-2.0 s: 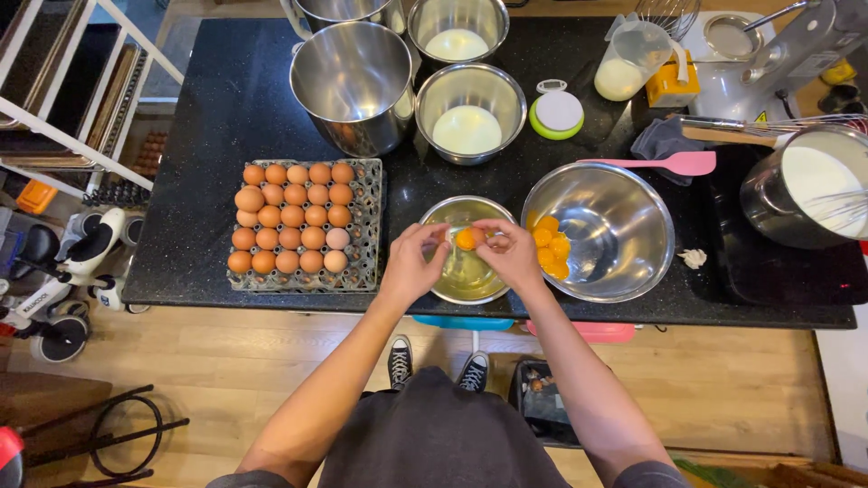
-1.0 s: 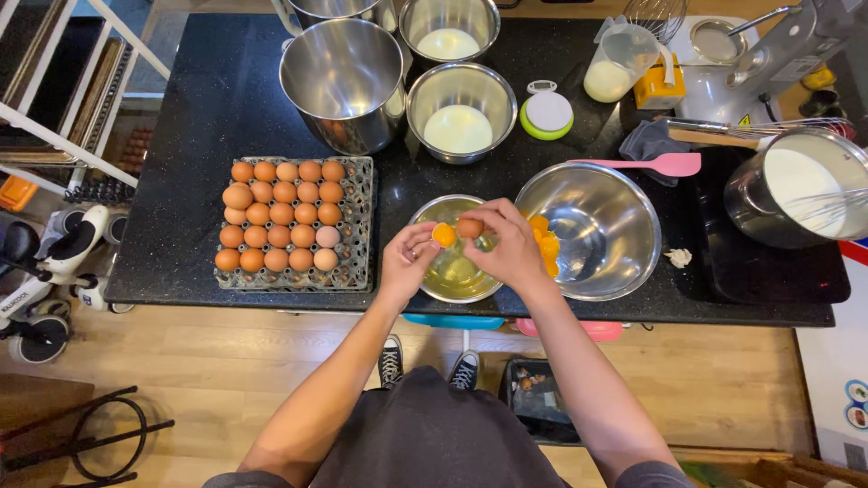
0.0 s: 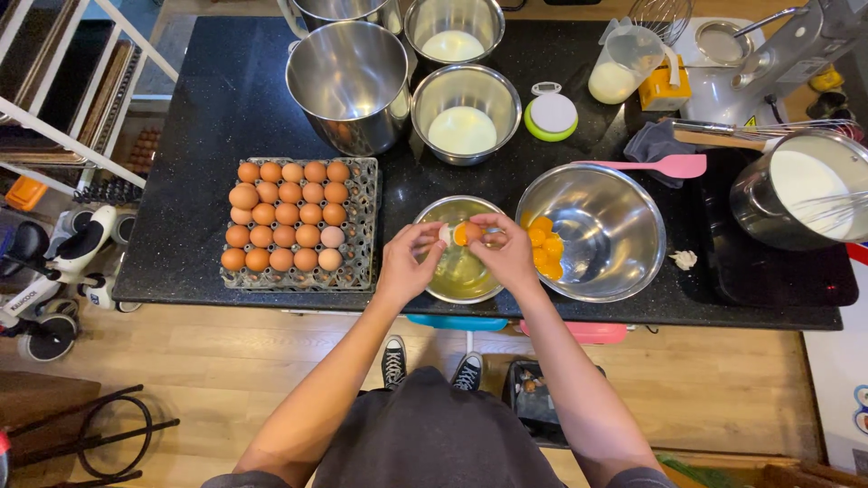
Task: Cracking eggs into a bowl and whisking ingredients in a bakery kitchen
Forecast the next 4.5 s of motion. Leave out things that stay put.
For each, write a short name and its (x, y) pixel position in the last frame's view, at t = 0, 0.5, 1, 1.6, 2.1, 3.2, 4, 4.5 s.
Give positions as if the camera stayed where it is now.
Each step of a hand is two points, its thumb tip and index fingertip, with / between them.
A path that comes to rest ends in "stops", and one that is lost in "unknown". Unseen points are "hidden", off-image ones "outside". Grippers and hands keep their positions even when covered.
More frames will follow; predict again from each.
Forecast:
cracked brown egg: (461, 235) (487, 234) (547, 226) (507, 275) hidden hidden hidden hidden
light tan egg: (330, 259) (330, 259) (330, 259) (330, 259) (330, 259) (492, 275) (467, 264) (460, 259)
left hand: (444, 245)/(442, 224) (434, 250)/(435, 232) (447, 246)/(449, 226) (443, 252)/(438, 232) (348, 265)/(318, 263) (452, 274)/(437, 266) (449, 273)/(454, 253) (445, 268)/(450, 248)
right hand: (470, 244)/(472, 218) (496, 241)/(490, 219) (536, 239)/(546, 216) (518, 279)/(515, 262) (594, 380)/(604, 373) (492, 286)/(491, 262) (458, 274)/(468, 255) (446, 268)/(460, 247)

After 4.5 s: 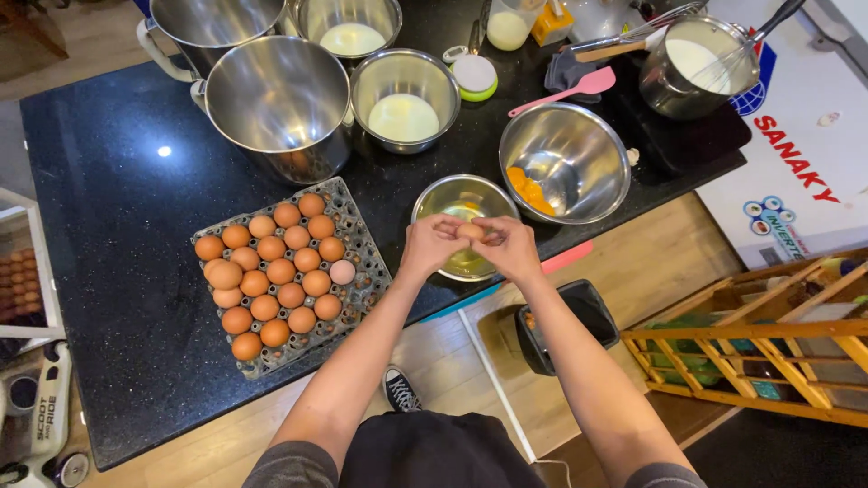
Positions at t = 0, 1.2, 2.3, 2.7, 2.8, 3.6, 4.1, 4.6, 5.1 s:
light tan egg: (471, 232) (465, 218) (465, 216) (473, 209) (474, 206) (457, 203) (455, 213) (465, 218) (468, 214)
left hand: (471, 245)/(463, 224) (477, 219)/(462, 210) (489, 228)/(477, 211) (493, 216)/(491, 195) (493, 213)/(488, 192) (455, 222)/(441, 207) (457, 222)/(448, 202) (450, 225)/(445, 206) (455, 220)/(447, 204)
right hand: (471, 243)/(475, 218) (489, 219)/(480, 196) (500, 203)/(484, 200) (503, 196)/(487, 193) (503, 195)/(487, 191) (489, 194)/(482, 180) (476, 206)/(468, 201) (481, 208)/(472, 203) (485, 206)/(478, 202)

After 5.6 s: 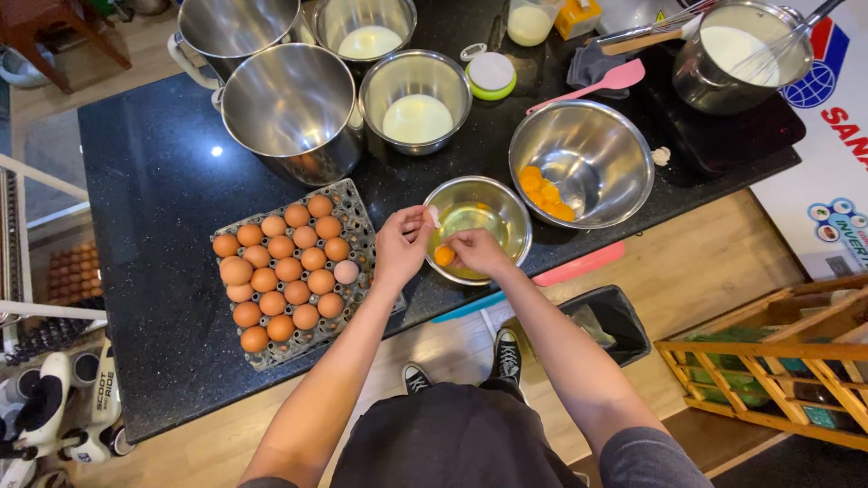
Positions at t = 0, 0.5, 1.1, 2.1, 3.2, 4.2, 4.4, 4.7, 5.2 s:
light tan egg: (443, 252) (468, 220) (542, 178) hidden hidden hidden hidden hidden hidden
pale pinkish egg: (346, 271) (346, 271) (346, 271) (352, 267) (509, 241) (472, 228) (476, 227) (480, 222) (484, 209)
left hand: (431, 225)/(423, 209) (429, 221)/(419, 209) (531, 184)/(518, 173) (353, 283)/(349, 261) (471, 259)/(439, 251) (478, 236)/(464, 222) (480, 231)/(466, 221) (476, 230)/(463, 219) (471, 225)/(457, 214)
right hand: (450, 241)/(442, 240) (480, 206)/(469, 204) (553, 171)/(554, 166) (619, 223)/(617, 219) (522, 250)/(501, 235) (477, 240)/(468, 217) (477, 237)/(470, 217) (490, 226)/(485, 207) (505, 211)/(493, 181)

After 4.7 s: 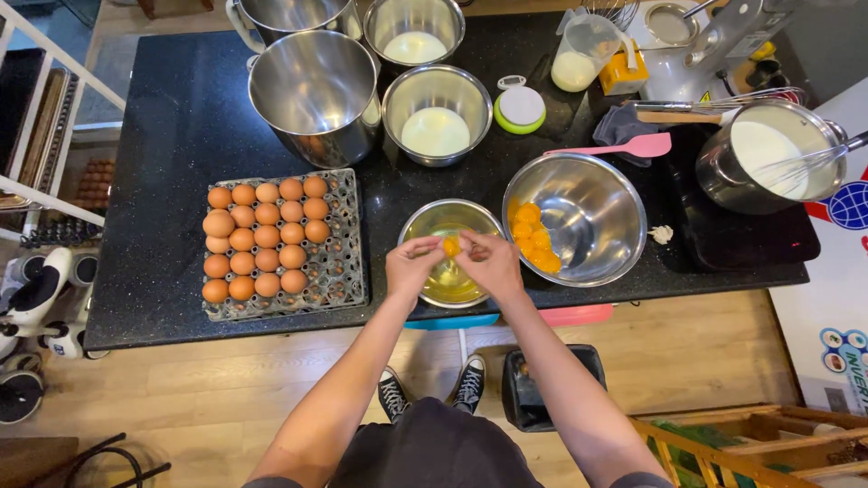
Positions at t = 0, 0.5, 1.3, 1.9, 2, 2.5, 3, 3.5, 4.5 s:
pale pinkish egg: (454, 245) (459, 234) (458, 235) (460, 228) (458, 228) (455, 226) (456, 232) (456, 234) (427, 283)
left hand: (447, 252)/(440, 238) (443, 246)/(435, 231) (452, 245)/(446, 223) (446, 237)/(438, 219) (447, 239)/(437, 221) (438, 238)/(425, 218) (446, 242)/(435, 219) (438, 249)/(433, 229) (407, 255)/(400, 240)
right hand: (462, 252)/(463, 232) (474, 242)/(470, 211) (475, 228)/(462, 222) (479, 222)/(468, 216) (475, 221)/(466, 213) (471, 221)/(468, 212) (468, 221)/(461, 220) (468, 221)/(460, 218) (430, 269)/(427, 274)

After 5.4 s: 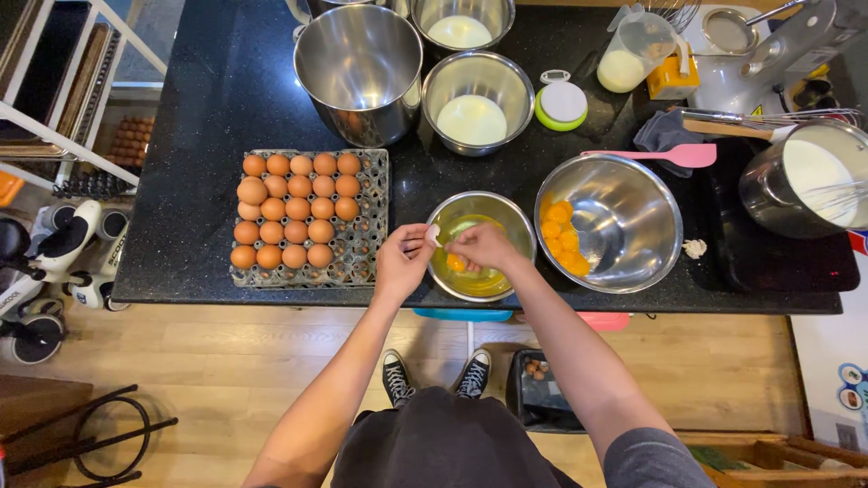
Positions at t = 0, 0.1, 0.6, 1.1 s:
pale pinkish egg: (454, 260) (449, 263) (433, 259) (509, 226)
left hand: (435, 242)/(428, 228) (433, 243)/(426, 228) (427, 242)/(420, 227) (443, 228)/(435, 212)
right hand: (449, 249)/(456, 255) (443, 253)/(449, 257) (431, 252)/(437, 254) (502, 206)/(509, 217)

